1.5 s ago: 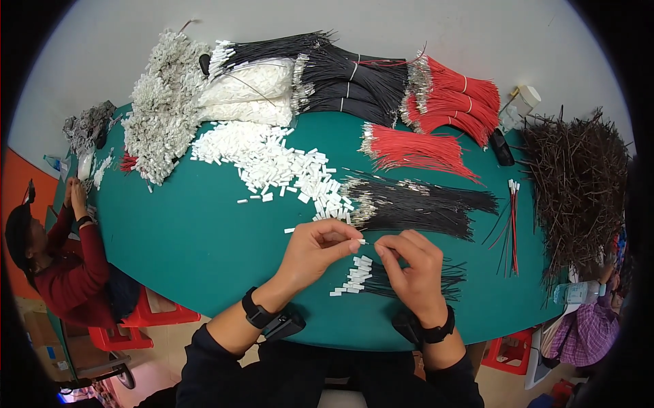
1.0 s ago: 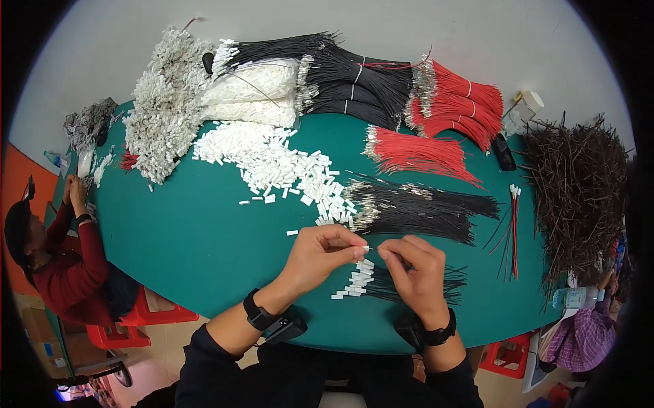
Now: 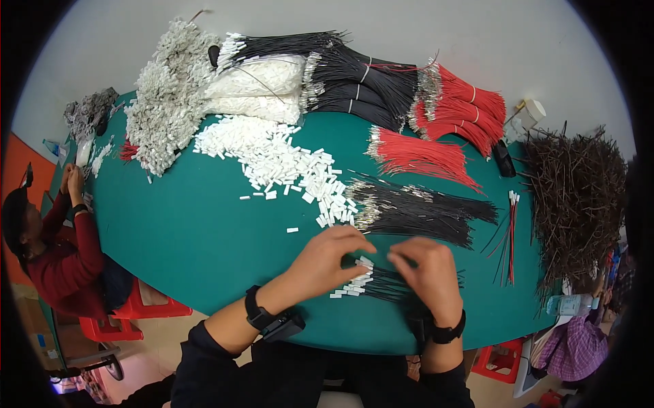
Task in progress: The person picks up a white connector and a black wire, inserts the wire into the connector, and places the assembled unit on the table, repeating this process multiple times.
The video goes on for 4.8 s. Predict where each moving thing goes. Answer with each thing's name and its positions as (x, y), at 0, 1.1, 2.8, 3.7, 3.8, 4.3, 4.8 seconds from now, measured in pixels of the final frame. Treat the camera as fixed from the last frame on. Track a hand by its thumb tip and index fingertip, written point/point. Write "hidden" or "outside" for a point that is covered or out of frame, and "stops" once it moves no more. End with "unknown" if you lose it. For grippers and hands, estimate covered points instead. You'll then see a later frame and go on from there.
white connector: hidden (353, 232) hidden (364, 244) (364, 244) (367, 248) (369, 254)
left hand: (363, 262)/(364, 249) (350, 238)/(354, 227) unknown
right hand: (396, 256)/(396, 248) (388, 252)/(391, 244) (387, 254)/(386, 245) (382, 254)/(382, 247) stops

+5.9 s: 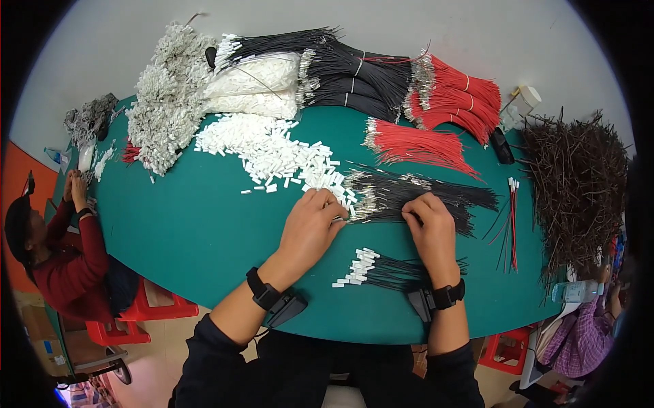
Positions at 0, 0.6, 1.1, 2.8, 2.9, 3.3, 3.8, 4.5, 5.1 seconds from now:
white connector: hidden (354, 219) (358, 224) (359, 228) (358, 227) (359, 228) (360, 229) (368, 239) hidden
black wire: (399, 213) (377, 224) (379, 228) (376, 233) (379, 233) (376, 235) (376, 235) (376, 240) hidden
left hand: (341, 223)/(344, 213) (351, 221)/(350, 218) (355, 228)/(359, 219) (357, 230)/(359, 223) (356, 229)/(359, 222) (357, 231)/(359, 223) (356, 231)/(359, 223) (360, 242)/(364, 236) (355, 227)/(358, 217)
right hand: (408, 213)/(411, 206) (389, 231)/(389, 222) (388, 231)/(388, 224) (387, 238)/(387, 231) (388, 238)/(388, 231) (386, 240)/(385, 234) (386, 240)/(386, 233) (382, 242)/(382, 237) (399, 226)/(400, 219)

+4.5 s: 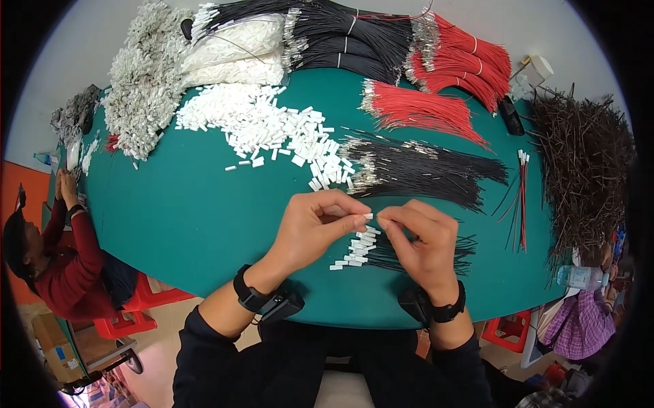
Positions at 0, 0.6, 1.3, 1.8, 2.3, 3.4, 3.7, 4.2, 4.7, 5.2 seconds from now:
black wire: hidden hidden (395, 186) (395, 188) (393, 197) (395, 198) (394, 201) (394, 202) (391, 205) (389, 207)
left hand: (359, 219)/(363, 213) (353, 201)/(355, 190) (343, 173)/(348, 165) (354, 174)/(351, 167) (365, 190)/(372, 181) (366, 199)/(367, 188) (363, 195)/(367, 182) (360, 192)/(367, 185) (360, 193)/(366, 191) (363, 197)/(368, 196)
right hand: (383, 220)/(383, 215) (402, 199)/(403, 192) (403, 188)/(406, 183) (403, 194)/(403, 187) (402, 202)/(404, 198) stops

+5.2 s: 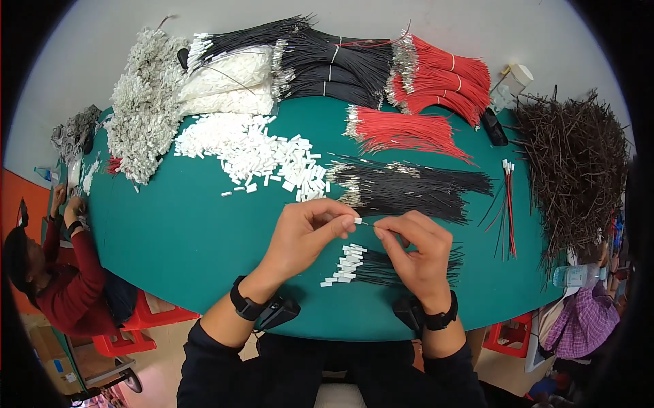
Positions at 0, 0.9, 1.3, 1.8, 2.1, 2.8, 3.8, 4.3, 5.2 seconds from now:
black wire: hidden hidden hidden hidden hidden hidden (379, 211) (368, 219) (371, 220)
left hand: (348, 217)/(354, 216) (354, 221)/(361, 218) (355, 221)/(361, 218) (352, 219)/(359, 218) (351, 217)/(360, 219) (353, 222)/(359, 225) (332, 209)/(332, 201) (340, 213)/(339, 207) (344, 214)/(350, 208)

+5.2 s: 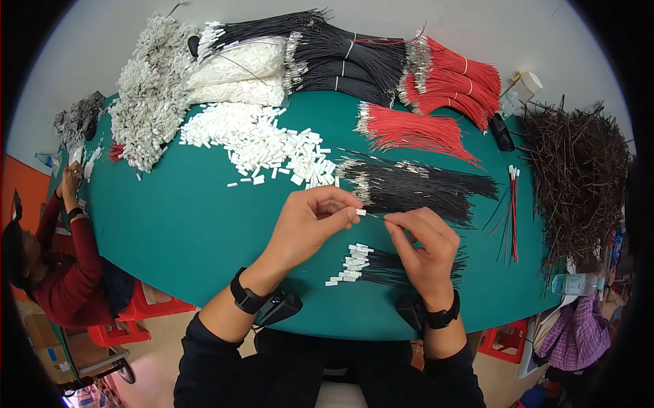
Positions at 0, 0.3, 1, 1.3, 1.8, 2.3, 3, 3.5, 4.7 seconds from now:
white connector: (361, 212) (363, 214) (368, 221) (372, 221) (373, 222) (373, 224) hidden hidden hidden
white connector: hidden hidden hidden hidden hidden hidden (333, 197) (343, 194) (361, 207)
black wire: hidden hidden hidden hidden hidden hidden (389, 207) (377, 213) (384, 217)
left hand: (353, 211)/(359, 205) (355, 212)/(360, 207) (363, 222)/(364, 217) (365, 223)/(367, 218) (366, 224)/(367, 218) (369, 223)/(369, 220) (333, 205)/(333, 192) (337, 203)/(338, 184) (347, 200)/(364, 199)
right hand: (391, 222)/(390, 215) (389, 225)/(388, 218) (386, 226)/(386, 220) (388, 226)/(388, 221) (388, 228)/(388, 223) (386, 228)/(388, 221) (397, 210)/(398, 202) (385, 219)/(385, 211) (391, 221)/(393, 219)

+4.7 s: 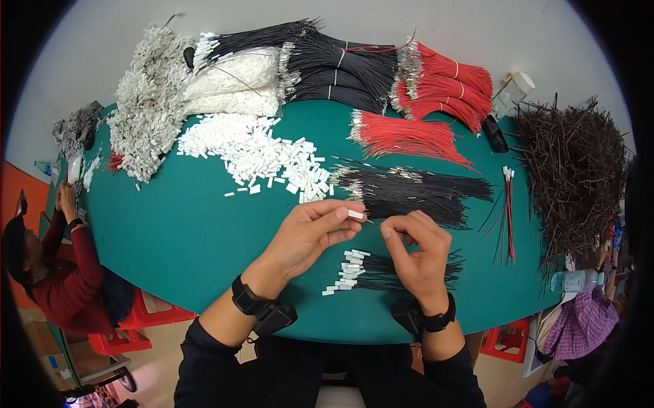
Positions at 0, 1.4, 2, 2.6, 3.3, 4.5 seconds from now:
white connector: (356, 214) (360, 225) (366, 227) (356, 253) hidden hidden
black wire: (378, 223) (373, 228) (373, 230) (380, 256) hidden hidden
white connector: hidden hidden hidden hidden (337, 193) (352, 218)
black wire: hidden hidden hidden hidden (384, 210) (374, 224)
left hand: (342, 207)/(358, 206) (359, 229)/(364, 221) (362, 225)/(367, 221) (360, 257)/(359, 249) (332, 195)/(333, 182) (340, 212)/(359, 214)
right hand: (385, 227)/(387, 225) (380, 231)/(380, 229) (380, 233)/(380, 228) (384, 245)/(383, 237) (392, 214)/(394, 209) (380, 230)/(383, 223)

